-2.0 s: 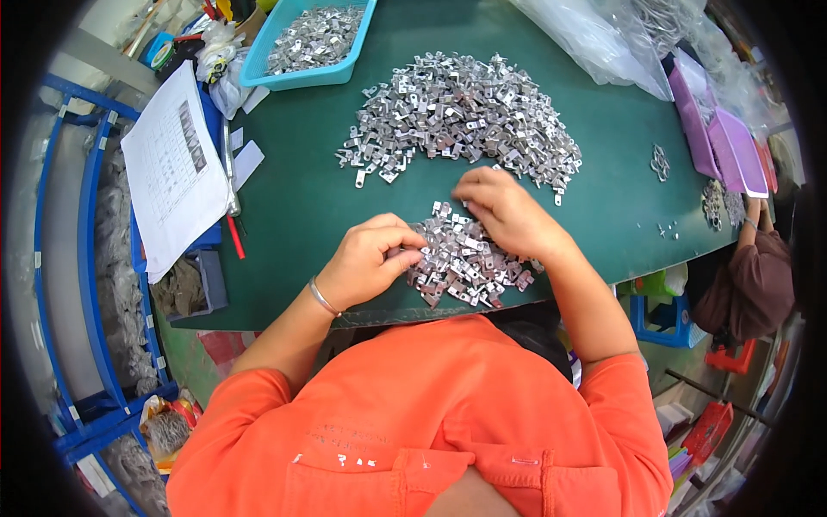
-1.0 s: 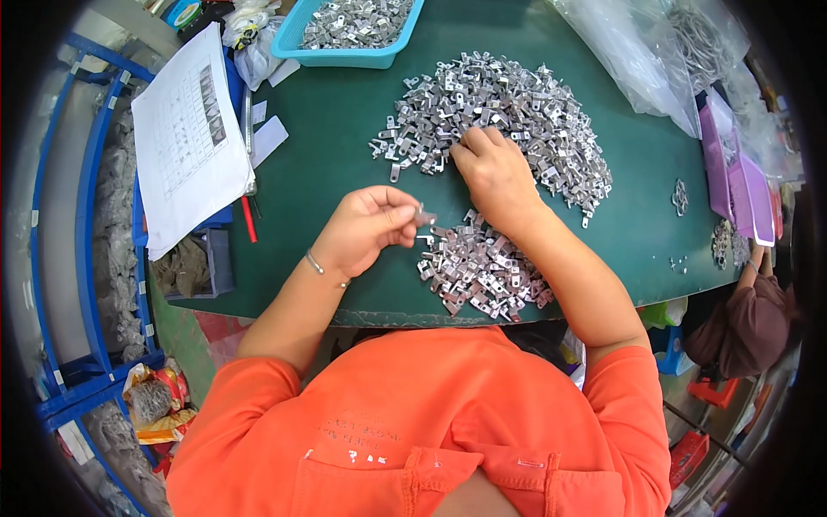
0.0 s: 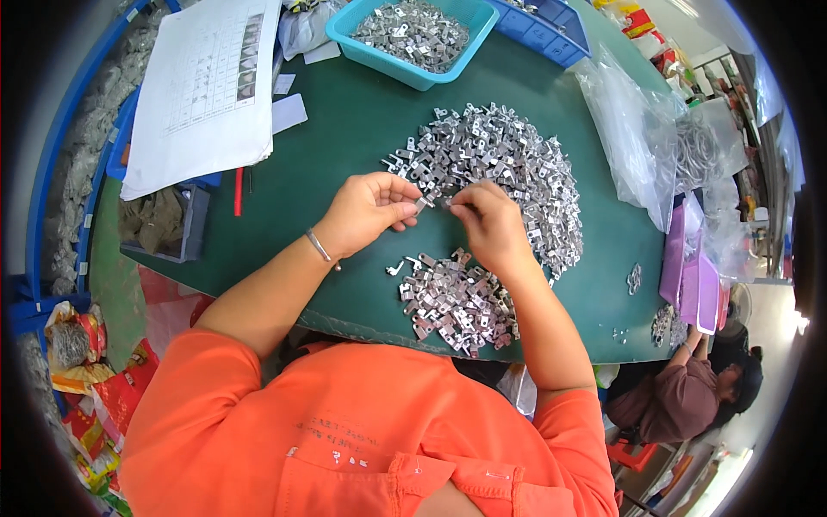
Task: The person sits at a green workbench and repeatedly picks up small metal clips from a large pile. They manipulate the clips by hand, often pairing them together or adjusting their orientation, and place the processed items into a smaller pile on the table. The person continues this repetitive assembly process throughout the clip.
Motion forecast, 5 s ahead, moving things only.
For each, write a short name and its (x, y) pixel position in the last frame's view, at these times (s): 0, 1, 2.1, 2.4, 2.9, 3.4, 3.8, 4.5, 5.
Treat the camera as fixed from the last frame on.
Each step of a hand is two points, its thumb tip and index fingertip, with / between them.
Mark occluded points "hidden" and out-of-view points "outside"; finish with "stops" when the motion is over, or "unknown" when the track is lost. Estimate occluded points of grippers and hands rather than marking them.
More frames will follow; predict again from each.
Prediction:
small metal clip: (423, 203) (443, 222) hidden hidden hidden hidden hidden hidden hidden
small metal clip: (447, 202) (471, 225) hidden hidden hidden hidden hidden hidden hidden
small metal clip: hidden hidden hidden (416, 194) (422, 258) hidden hidden hidden hidden
small metal clip: hidden hidden hidden hidden hidden hidden (425, 200) (419, 250) hidden
small metal clip: hidden hidden hidden hidden hidden (441, 201) (457, 219) (437, 245) (435, 243)
left hand: (414, 208)/(418, 197) (435, 208)/(443, 208) (413, 206)/(416, 193) (411, 198)/(414, 185) (414, 255)/(420, 250) (406, 198)/(408, 189) (411, 191)/(415, 187) (409, 240)/(413, 242) (405, 195)/(412, 178)
right hand: (458, 209)/(455, 205) (479, 218)/(472, 219) (449, 218)/(443, 212) (440, 187)/(437, 182) (450, 245)/(444, 243) (449, 203)/(447, 196) (457, 228)/(461, 216) (453, 252)/(450, 243) (451, 208)/(450, 201)

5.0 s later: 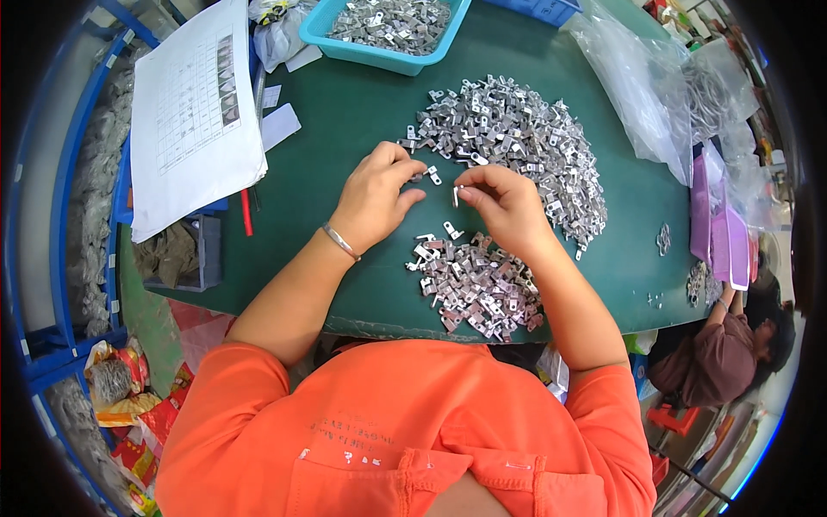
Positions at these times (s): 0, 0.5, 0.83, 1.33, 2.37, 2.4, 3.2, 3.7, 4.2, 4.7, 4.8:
small metal clip: (416, 176) (417, 158) (425, 165) hidden hidden hidden hidden hidden hidden hidden hidden
handful of metal clips: (478, 284) (478, 284) (478, 284) (478, 284) (478, 284) (478, 284) (478, 284) (480, 271) (470, 229) (468, 206) (498, 215)
left hand: (415, 185)/(419, 167) (412, 172)/(411, 151) (420, 178)/(423, 157) (428, 239)/(443, 229) (432, 254)/(440, 251) (432, 251)/(439, 248) (465, 255)/(474, 232) (463, 305)/(502, 220) (467, 199)/(482, 182) (457, 159)/(469, 153) (491, 166)/(502, 159)
right hand: (464, 192)/(462, 185) (455, 193)/(450, 184) (454, 186)/(455, 187) (493, 237)/(487, 232) (483, 209)/(487, 203) (478, 203)/(484, 197) (536, 280)/(546, 252) (469, 308)/(503, 237) (448, 238)/(489, 195) (470, 193)/(479, 179) (502, 201)/(508, 189)

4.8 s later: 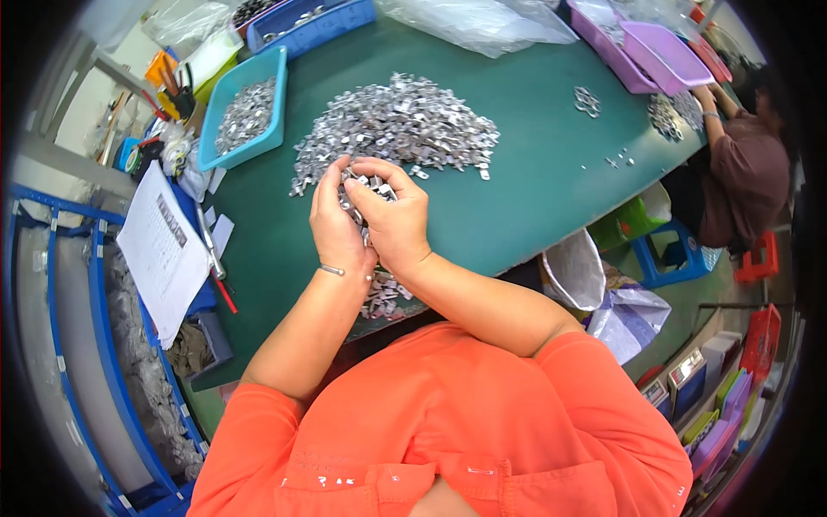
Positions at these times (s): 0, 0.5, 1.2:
handful of metal clips: (366, 196) (587, 265) hidden
left hand: (328, 168)/(345, 157) (586, 222)/(591, 221) (523, 319)/(522, 316)
right hand: (350, 185)/(354, 173) (595, 242)/(596, 233) (504, 274)/(503, 233)

